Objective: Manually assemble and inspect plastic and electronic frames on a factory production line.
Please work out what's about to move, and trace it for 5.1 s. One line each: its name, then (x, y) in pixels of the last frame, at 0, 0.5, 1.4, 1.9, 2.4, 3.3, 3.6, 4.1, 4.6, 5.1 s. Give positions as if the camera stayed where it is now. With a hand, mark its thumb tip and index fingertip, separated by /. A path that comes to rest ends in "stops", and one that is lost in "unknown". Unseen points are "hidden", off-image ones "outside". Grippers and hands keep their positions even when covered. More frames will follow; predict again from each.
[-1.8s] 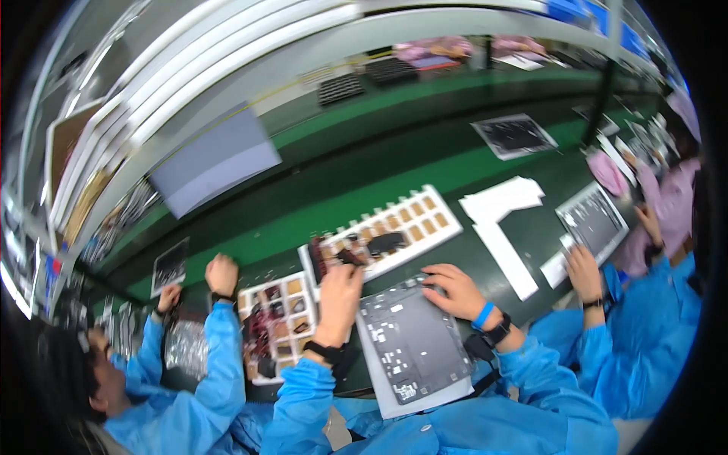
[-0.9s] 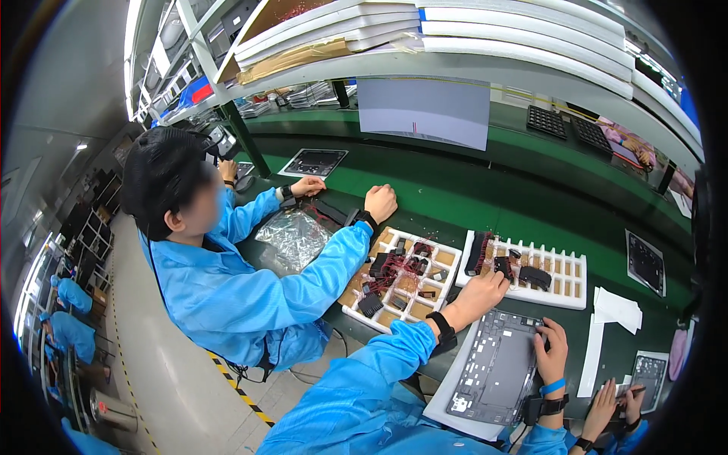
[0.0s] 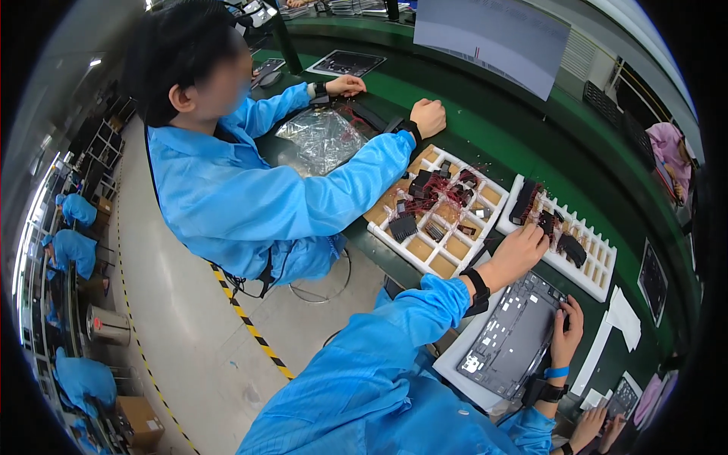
gray tablet housing on white foam sheet: (513, 334) (513, 334) (513, 334) (513, 334) (513, 334) (508, 339) (504, 348) (521, 336) (506, 347) (547, 282)
small black speaker module: (546, 224) (546, 223) (530, 321) (532, 273) (532, 273) hidden hidden hidden hidden hidden
left hand: (531, 253)/(541, 239) (536, 252)/(543, 244) (506, 318)/(509, 314) (509, 273)/(516, 262) (497, 289)/(517, 274) (524, 282)/(530, 273) (528, 289)/(530, 281) (523, 246)/(512, 250) (514, 276)/(512, 268) (534, 194)/(529, 203)
right hand: (560, 314)/(562, 306) (561, 315)/(563, 307) (517, 328)/(524, 318) (531, 285)/(535, 285) (524, 289)/(528, 287) (505, 391)/(495, 400) (499, 387)/(486, 387) (544, 369)/(530, 369) (522, 374)/(507, 372) (581, 361)/(568, 353)

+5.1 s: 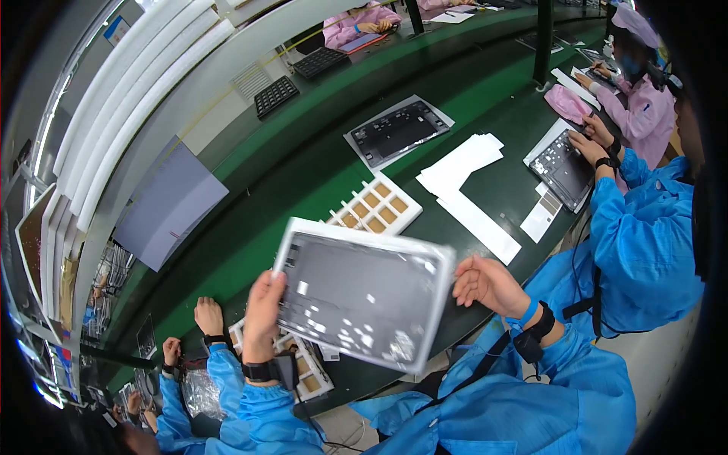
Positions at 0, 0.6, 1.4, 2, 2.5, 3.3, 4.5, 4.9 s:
gray tablet housing on white foam sheet: (359, 296) (249, 245) (183, 299) stops
gray tablet housing on white foam sheet: (398, 132) (398, 132) (392, 132) (389, 135) (401, 306) (411, 322) (406, 327) (406, 327)
small black speaker module: hidden hidden hidden hidden hidden (314, 247) (387, 322) (363, 286)
left hand: (280, 274)/(288, 280) (212, 268)/(217, 270) (350, 178)/(340, 184) (320, 164)/(313, 163) (403, 382)/(391, 377) (309, 254)/(310, 244) (388, 327)/(387, 317) (362, 298)/(355, 289)
right hand: (473, 256)/(456, 273) (461, 288)/(467, 292) (460, 287)/(469, 293) (453, 286)/(461, 292) (453, 290)/(444, 276) (428, 286)/(433, 274) (398, 323)/(394, 314) (377, 281)/(381, 278)

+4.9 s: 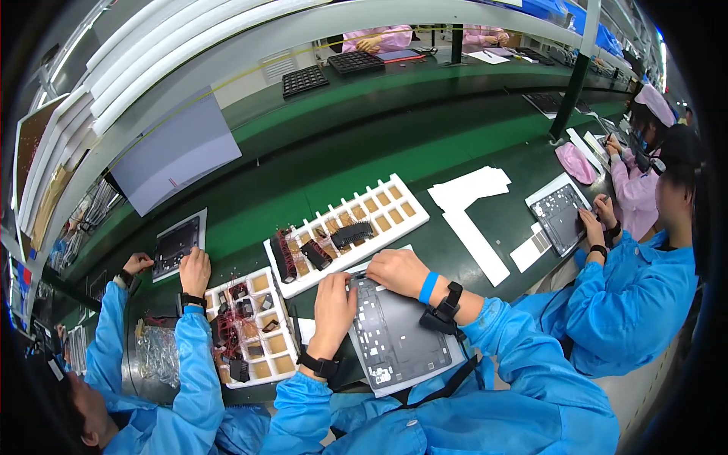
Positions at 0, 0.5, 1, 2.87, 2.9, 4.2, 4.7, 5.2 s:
left hand: (352, 289)/(347, 278) (352, 295)/(355, 279) (352, 305)/(357, 281) (249, 299)/(242, 294) (246, 297)/(240, 292) (379, 277)/(377, 264) (377, 286)/(385, 271) (377, 287)/(385, 268)
right hand: (371, 276)/(375, 273) (378, 282)/(376, 279) (374, 287)/(372, 279) (442, 299)/(448, 302) (442, 300)/(448, 302) (398, 268)/(403, 264) (400, 272)/(402, 267) (405, 285)/(404, 268)

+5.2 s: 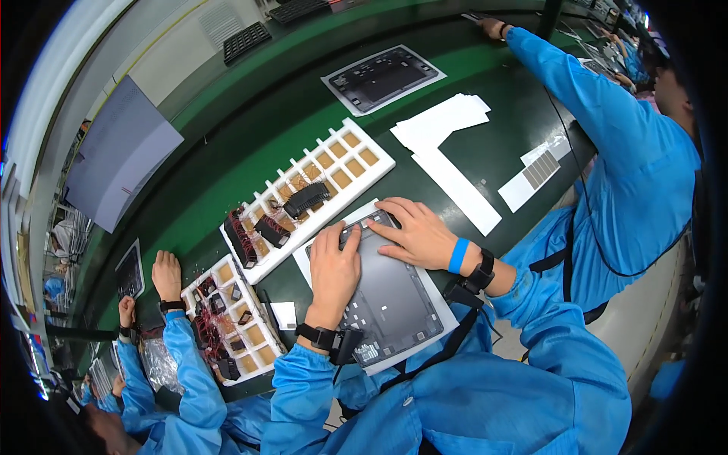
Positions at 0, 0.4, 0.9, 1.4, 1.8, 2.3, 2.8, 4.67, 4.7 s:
gray tablet housing on white foam sheet: (381, 291) (382, 291) (390, 307) (378, 307) (274, 206) (218, 183) (196, 203) stops
gray tablet housing on white foam sheet: (382, 78) (382, 78) (382, 78) (382, 78) (382, 78) (382, 78) (382, 78) (372, 288) (371, 287)
left hand: (351, 251)/(356, 228) (346, 241)/(340, 221) (342, 246)/(336, 239) (302, 277)/(301, 286) (198, 228)/(210, 230) (179, 209)/(186, 212) (255, 146)/(251, 151) (258, 262)/(249, 262) (259, 262)/(250, 261)
right hand: (380, 246)/(377, 226) (444, 305)/(451, 302) (429, 329)/(428, 309) (441, 280)/(432, 283) (426, 274)/(422, 279) (418, 287)/(432, 295) (420, 293)/(434, 301) (395, 252)/(395, 238) (394, 251)/(395, 237)

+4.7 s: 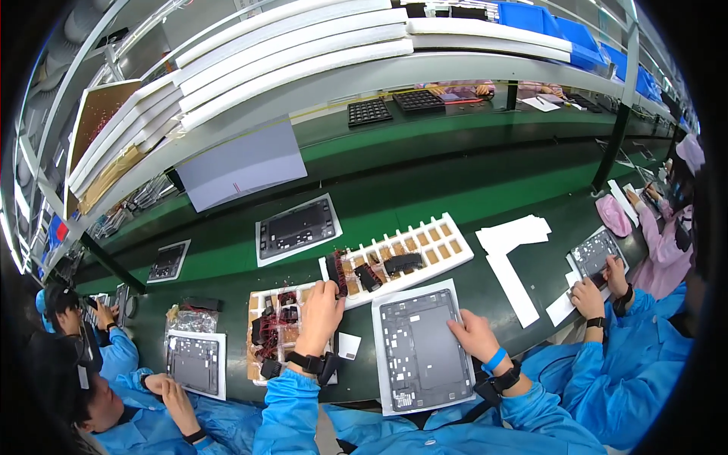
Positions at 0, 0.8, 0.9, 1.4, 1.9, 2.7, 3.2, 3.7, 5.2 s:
small black speaker module: hidden (383, 336) (401, 345) (391, 309) (393, 309) (391, 309) hidden hidden hidden
small black speaker module: hidden hidden hidden hidden hidden hidden hidden (304, 313) (408, 328)
left hand: (341, 297)/(335, 292) (382, 337)/(381, 330) (401, 350)/(399, 342) (387, 319)/(383, 309) (399, 334)/(391, 310) (404, 339)/(389, 312) (399, 335)/(389, 313) (305, 316)/(302, 310) (398, 307)/(396, 310)
right hand: (451, 325)/(454, 316) (437, 335)/(442, 314) (420, 348)/(420, 327) (406, 311)/(406, 306) (412, 314)/(408, 308) (408, 315)/(405, 308) (406, 315)/(402, 306) (425, 291)/(417, 286) (409, 334)/(411, 316)

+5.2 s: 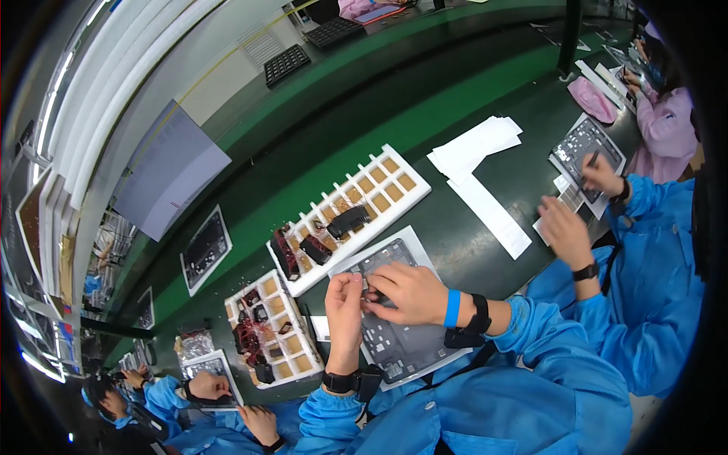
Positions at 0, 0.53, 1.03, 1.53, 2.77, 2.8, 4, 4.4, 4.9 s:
gray tablet housing on white foam sheet: (398, 313) (398, 313) (398, 313) (398, 313) (398, 313) (398, 313) (418, 331) (392, 311) (299, 183)
small black speaker module: (373, 296) (406, 296) (396, 284) (380, 253) (387, 249) (389, 248) hidden hidden hidden
left hand: (356, 276)/(356, 279) (398, 285)/(394, 281) (389, 273)/(394, 280) (379, 267)/(368, 259) (378, 277)/(383, 251) (379, 277)/(383, 252) (368, 284)/(363, 285) (320, 280)/(323, 273) (240, 206)/(242, 205)
right hand: (376, 303)/(372, 284) (411, 291)/(404, 279) (405, 281)/(397, 274) (400, 254)/(395, 252) (403, 255)/(401, 251) (404, 254)/(404, 249) (474, 331)/(465, 334) (464, 303)/(454, 309) (451, 300)/(461, 307)

